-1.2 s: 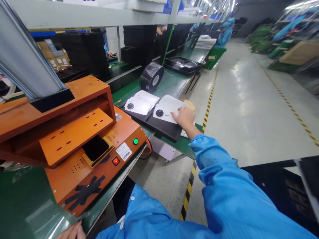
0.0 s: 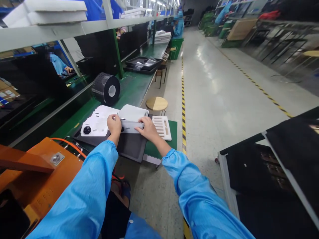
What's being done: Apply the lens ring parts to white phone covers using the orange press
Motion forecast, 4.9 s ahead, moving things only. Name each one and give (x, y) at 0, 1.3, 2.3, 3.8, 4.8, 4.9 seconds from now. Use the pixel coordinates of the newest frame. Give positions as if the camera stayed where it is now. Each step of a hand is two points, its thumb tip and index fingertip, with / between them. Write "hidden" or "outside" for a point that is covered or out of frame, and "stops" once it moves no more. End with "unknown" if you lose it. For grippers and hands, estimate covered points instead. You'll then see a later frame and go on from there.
white phone cover with black lens ring: (129, 126) (119, 140) (119, 140) (119, 140) hidden hidden
white foam separator sheet: (134, 113) (134, 117) (133, 124) (129, 133) hidden hidden
left hand: (117, 115)/(116, 116) (122, 116)/(124, 111) (131, 134)/(125, 126) outside unknown
right hand: (136, 126)/(139, 121) (137, 116)/(143, 110) (133, 113)/(134, 106) (135, 160)/(146, 145) outside outside

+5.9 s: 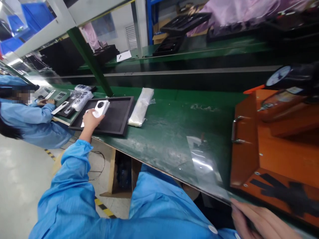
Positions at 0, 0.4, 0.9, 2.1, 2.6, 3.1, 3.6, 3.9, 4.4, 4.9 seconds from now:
white phone cover with black lens ring: (99, 111) (114, 116) (114, 115) (157, 136) (157, 136) (157, 136) (157, 136) (157, 136) (157, 136) (161, 148)
small stack of white phone covers: (100, 113) (116, 118) stops
small clear lens ring film: hidden hidden hidden hidden hidden (193, 150) (215, 148) (198, 149) (173, 148) (174, 138)
left hand: (103, 116)/(94, 113) (114, 119)/(108, 116) (111, 108)/(107, 109) (197, 158)/(198, 145) (188, 156)/(191, 150) (189, 151)/(191, 152) (188, 156)/(198, 132) (195, 156)/(192, 149) (162, 140)/(162, 144) (166, 168)/(164, 152)

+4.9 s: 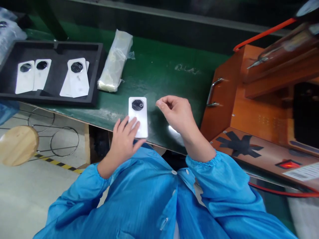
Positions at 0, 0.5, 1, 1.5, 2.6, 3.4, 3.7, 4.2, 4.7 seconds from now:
white phone cover with black lens ring: (138, 118) (143, 122) (144, 121) (143, 122) (142, 122) outside (301, 104) (279, 112) (297, 109)
small clear lens ring film: (154, 104) (141, 110) (141, 110) (141, 110) (140, 109) outside hidden hidden hidden
left hand: (143, 137)/(141, 122) (147, 143)/(145, 128) (147, 143)/(145, 128) (147, 143)/(145, 128) (146, 143)/(145, 127) (143, 132)/(145, 121) (141, 133)/(145, 122) (143, 135)/(143, 123) (177, 134)/(180, 124)
right hand: (156, 102)/(158, 109) (146, 107)/(150, 113) (146, 109)/(150, 114) (146, 108)/(148, 113) (150, 114)/(150, 108) outside (317, 137)/(302, 113) (275, 98)/(286, 94) outside

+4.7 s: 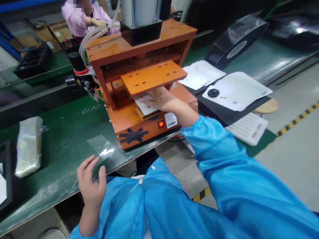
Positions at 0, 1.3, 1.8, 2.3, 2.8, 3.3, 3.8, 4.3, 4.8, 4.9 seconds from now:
white phone cover with black lens ring: (146, 104) (157, 113) stops
white phone cover with black lens ring: outside outside outside outside (71, 167) stops
left hand: (101, 166)/(98, 158) (127, 148)/(106, 136) outside outside (72, 162)/(64, 154) (81, 151)/(80, 147) (81, 152)/(81, 148) (86, 153)/(85, 149) (98, 147)/(96, 137) (101, 146)/(98, 136)

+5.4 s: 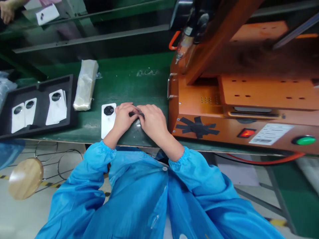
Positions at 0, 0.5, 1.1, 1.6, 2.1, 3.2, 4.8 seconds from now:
white phone cover with black lens ring: (108, 120) (108, 120) (108, 120) (110, 123) (122, 129) (121, 129) (190, 158)
small clear lens ring film: (139, 112) (141, 117) (124, 118) (113, 125) (113, 117) (116, 120) (181, 140)
left hand: (136, 114)/(138, 116) (144, 125)/(145, 104) (122, 122)/(121, 125) (106, 125)/(109, 127) (131, 146)/(121, 133) (130, 145)/(121, 133) (162, 111)/(161, 105)
right hand: (141, 112)/(137, 108) (144, 116)/(141, 118) (131, 117)/(129, 112) (111, 122)/(120, 125) (116, 116)/(120, 120) (120, 118)/(122, 122) (227, 189)/(212, 172)

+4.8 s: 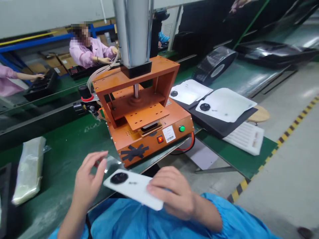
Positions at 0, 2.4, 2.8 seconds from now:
white phone cover with black lens ring: (150, 125) (152, 182) hidden
white phone cover with black lens ring: (134, 187) hidden (145, 119)
left hand: (106, 160)/(106, 154) (146, 183)/(146, 189) (144, 178)/(144, 184)

